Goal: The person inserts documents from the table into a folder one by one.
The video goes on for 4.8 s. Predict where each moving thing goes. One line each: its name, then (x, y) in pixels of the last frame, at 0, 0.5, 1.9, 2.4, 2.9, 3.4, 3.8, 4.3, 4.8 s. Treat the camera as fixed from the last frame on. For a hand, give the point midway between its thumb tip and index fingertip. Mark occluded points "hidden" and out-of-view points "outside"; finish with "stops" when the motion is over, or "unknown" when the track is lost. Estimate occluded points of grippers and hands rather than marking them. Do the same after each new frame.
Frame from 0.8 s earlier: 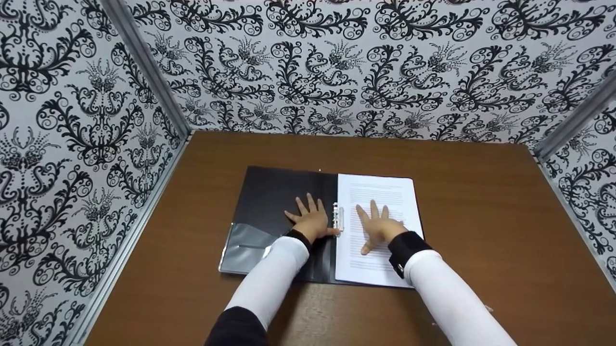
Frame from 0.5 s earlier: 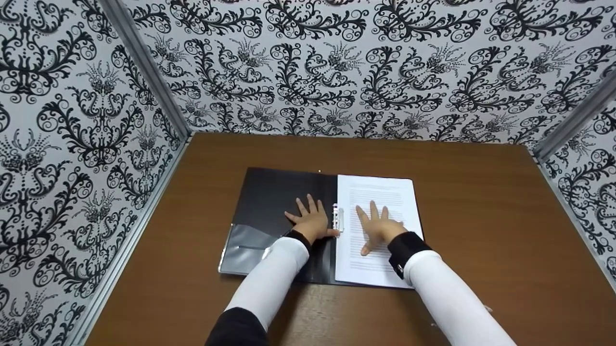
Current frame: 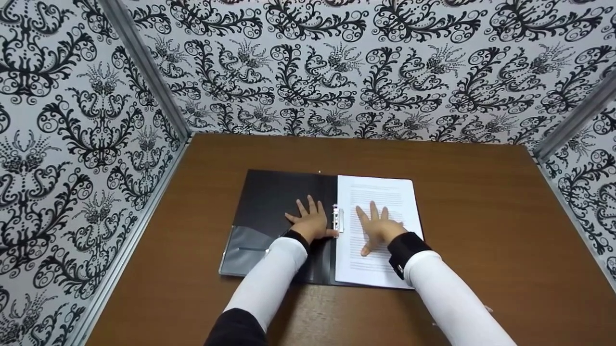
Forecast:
black document folder: (325, 228) (325, 228) (326, 230) (325, 229) (326, 226) (335, 224) (357, 226) (367, 223) (375, 219)
left hand: (331, 221) (332, 220) (246, 226) (240, 230) (239, 224) (274, 197) (312, 190) (340, 201) (354, 210)

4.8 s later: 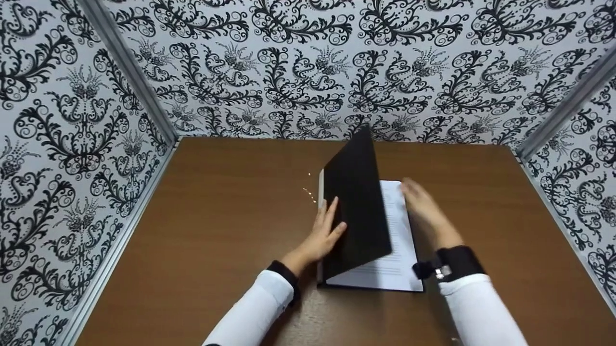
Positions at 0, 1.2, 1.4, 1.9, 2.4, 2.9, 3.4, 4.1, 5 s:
black document folder: (364, 221) (369, 231) (369, 231) (360, 230) (350, 219) (342, 199) (340, 191) stops
right hand: (402, 187) (383, 257) (375, 262) (365, 262) (354, 251) (345, 232) (344, 224) stops

